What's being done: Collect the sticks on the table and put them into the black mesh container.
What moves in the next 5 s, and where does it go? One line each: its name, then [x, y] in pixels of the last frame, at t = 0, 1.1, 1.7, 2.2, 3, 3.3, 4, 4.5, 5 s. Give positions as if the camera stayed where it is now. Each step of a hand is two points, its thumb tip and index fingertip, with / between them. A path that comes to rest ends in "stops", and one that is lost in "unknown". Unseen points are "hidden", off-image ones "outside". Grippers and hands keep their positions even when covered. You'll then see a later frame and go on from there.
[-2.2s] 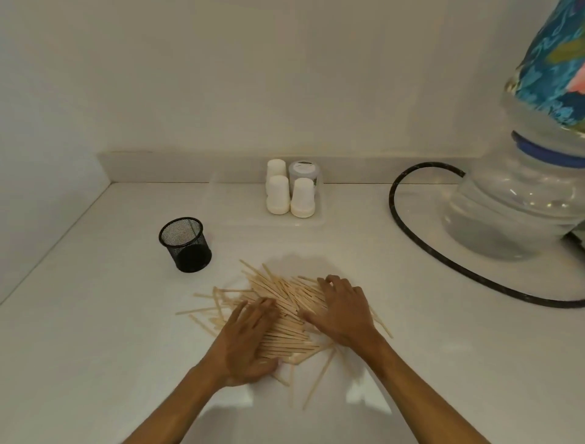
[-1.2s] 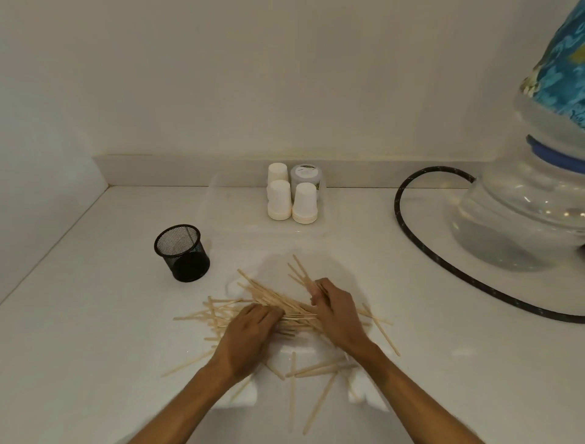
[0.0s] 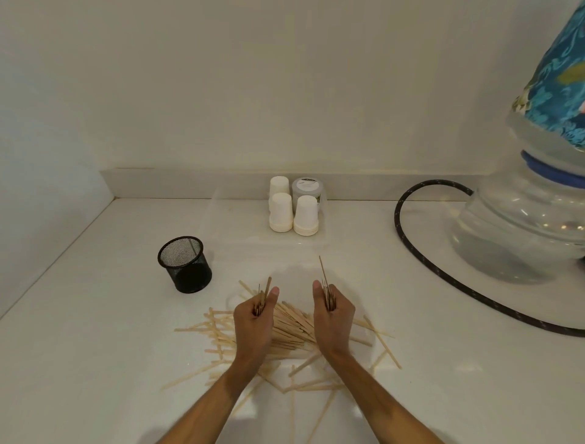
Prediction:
bunch of wooden sticks: [261, 302] [257, 310] [258, 311] [193, 262] [137, 216] [146, 229] [169, 249] hidden hidden
bunch of wooden sticks: [328, 296] [318, 310] [319, 307] [288, 249] [198, 197] [192, 212] [180, 248] hidden hidden
left hand: [276, 289]/[266, 319] [277, 289]/[262, 321] [272, 295]/[263, 327] [204, 240]/[222, 269] [139, 196]/[168, 219] [154, 214]/[174, 232] [154, 219]/[166, 226] [239, 296]/[241, 291] [264, 362]/[266, 342]
right hand: [316, 283]/[325, 310] [300, 290]/[312, 316] [304, 291]/[317, 320] [277, 235]/[269, 266] [195, 183]/[188, 212] [185, 198]/[182, 230] [193, 218]/[186, 233] [253, 283]/[256, 283] [273, 317]/[276, 303]

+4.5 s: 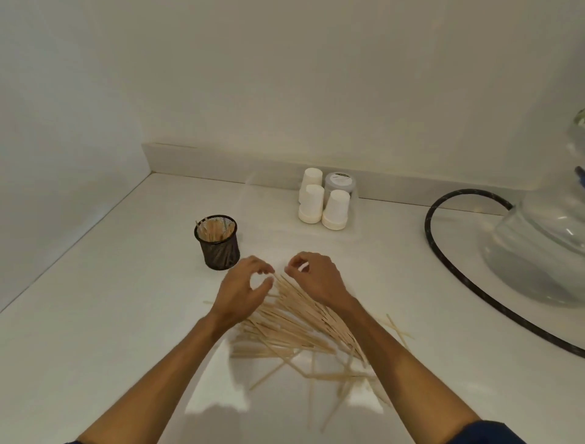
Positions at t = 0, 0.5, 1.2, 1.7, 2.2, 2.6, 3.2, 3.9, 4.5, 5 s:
bunch of wooden sticks: hidden [288, 332] [287, 320] [278, 268] [276, 260] [272, 284] [271, 288] [249, 268] [198, 215] [209, 227]
bunch of wooden sticks: hidden [297, 297] [309, 284] [328, 266] [343, 258] [342, 282] [342, 293] [327, 263] [251, 208] [226, 230]
left hand: [272, 278]/[273, 274] [289, 344]/[291, 326] [290, 315]/[294, 310] [272, 276]/[276, 287] [292, 256]/[275, 280] [285, 273]/[273, 300] [285, 276]/[273, 303] [251, 241]/[274, 257] [178, 176]/[207, 191] [206, 207]/[216, 212]
right hand: [284, 268]/[287, 268] [298, 304]/[301, 290] [306, 284]/[303, 288] [328, 262]/[319, 264] [327, 249]/[341, 273] [330, 268]/[339, 295] [332, 274]/[330, 299] [319, 247]/[301, 276] [260, 186]/[232, 197] [223, 197]/[218, 203]

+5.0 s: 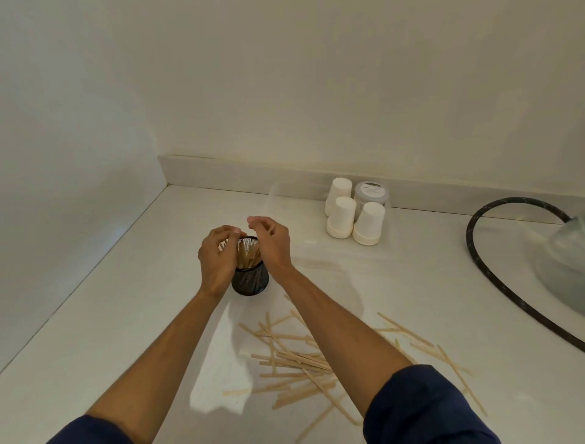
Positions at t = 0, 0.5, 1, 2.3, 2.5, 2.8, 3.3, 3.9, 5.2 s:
bunch of wooden sticks: hidden hidden hidden [329, 369] [330, 365] [329, 363] [313, 299] [308, 293] [317, 322]
bunch of wooden sticks: hidden hidden hidden [329, 325] [332, 326] [342, 318] [365, 284] [388, 288] [380, 329]
left hand: [234, 230]/[244, 234] [235, 234]/[249, 235] [257, 250]/[257, 240] [332, 374]/[334, 369] [326, 378]/[333, 371] [329, 362]/[330, 361] [309, 307]/[310, 322] [329, 285]/[323, 318] [338, 310]/[326, 343]
right hand: [252, 218]/[246, 223] [249, 232]/[249, 223] [272, 246]/[269, 237] [335, 323]/[332, 321] [338, 324]/[337, 323] [340, 319]/[337, 321] [370, 288]/[357, 292] [371, 277]/[390, 308] [363, 309]/[382, 342]

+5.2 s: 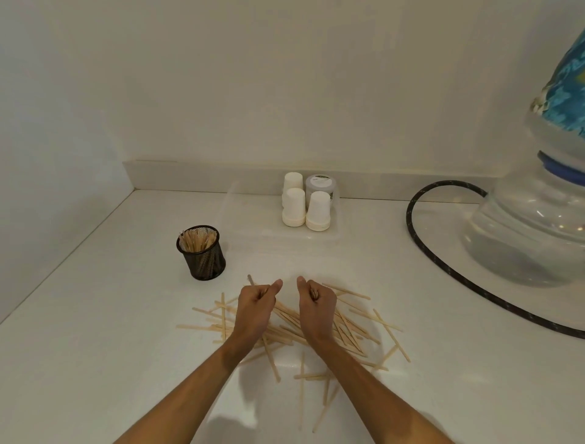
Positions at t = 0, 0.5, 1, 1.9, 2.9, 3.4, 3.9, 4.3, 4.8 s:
bunch of wooden sticks: [259, 292] [253, 288] [259, 294] [265, 301] [256, 300] [201, 248] [185, 235] [191, 240] [196, 240]
bunch of wooden sticks: [314, 293] [312, 292] [312, 292] [313, 293] [309, 291] [264, 245] [215, 221] [208, 235] [201, 243]
left hand: [279, 281]/[266, 309] [271, 266]/[283, 299] [285, 279]/[277, 305] [281, 286]/[284, 319] [268, 282]/[277, 314] [199, 222]/[225, 240] [163, 205]/[189, 210] [184, 214]/[186, 211] [185, 220]/[202, 230]
right hand: [300, 278]/[313, 303] [300, 278]/[312, 302] [299, 278]/[312, 302] [302, 279]/[311, 306] [295, 274]/[307, 305] [279, 214]/[254, 235] [222, 190]/[202, 205] [210, 193]/[200, 205] [196, 215]/[195, 227]

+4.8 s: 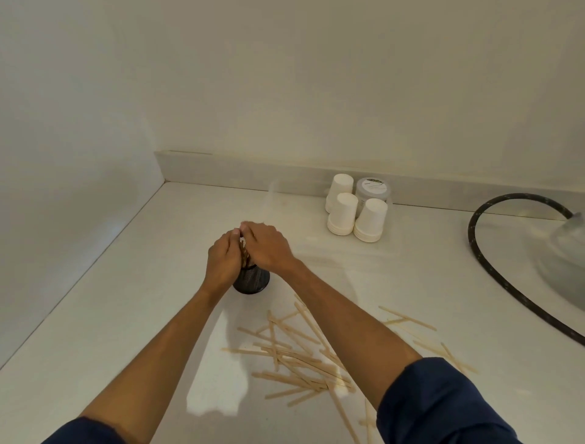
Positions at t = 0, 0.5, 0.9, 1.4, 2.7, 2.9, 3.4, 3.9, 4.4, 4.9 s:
bunch of wooden sticks: hidden hidden hidden [337, 361] [325, 330] [334, 303] [335, 273] [330, 309] [329, 324] [325, 327]
bunch of wooden sticks: hidden hidden hidden [378, 357] [381, 319] [387, 290] [414, 272] [394, 319] [387, 331] [386, 333]
left hand: [233, 229]/[250, 239] [245, 245]/[244, 237] [317, 359]/[315, 330] [336, 384]/[342, 341] [318, 326]/[320, 332] [325, 304]/[329, 312] [349, 273]/[332, 299] [344, 300]/[334, 332] [348, 309]/[330, 342] [350, 313]/[328, 342]
right hand: [245, 224]/[242, 235] [281, 230]/[277, 233] [330, 310]/[332, 300] [371, 376]/[372, 336] [396, 324]/[385, 323] [400, 304]/[389, 302] [396, 272]/[412, 302] [389, 305]/[396, 347] [373, 315]/[394, 348] [371, 317]/[390, 350]

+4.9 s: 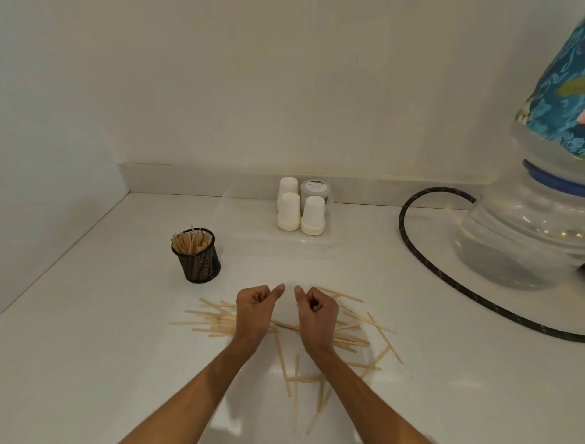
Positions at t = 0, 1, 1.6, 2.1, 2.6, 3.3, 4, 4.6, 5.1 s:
bunch of wooden sticks: [259, 299] [226, 266] [166, 212] [184, 233] [191, 246] [186, 243] hidden hidden hidden
bunch of wooden sticks: [314, 303] [286, 270] [221, 220] [202, 239] [198, 246] [195, 245] hidden hidden hidden
bunch of wooden sticks: [218, 319] [218, 319] [218, 319] [218, 319] [218, 319] [218, 319] [233, 325] [249, 324] [248, 323]
bunch of wooden sticks: hidden hidden hidden hidden hidden hidden [323, 333] [321, 325] [307, 320]
left hand: [281, 286]/[260, 312] [214, 233]/[239, 262] [150, 182]/[183, 202] [190, 207]/[200, 216] [196, 213]/[199, 236] [171, 213]/[184, 218] [233, 344]/[232, 296] [247, 327]/[248, 323] [243, 326]/[248, 323]
right hand: [298, 289]/[310, 312] [296, 241]/[269, 262] [228, 193]/[204, 205] [193, 206]/[200, 214] [195, 209]/[188, 224] [192, 207]/[196, 205] [306, 304]/[319, 278] [312, 339]/[327, 310] [311, 319]/[307, 311]

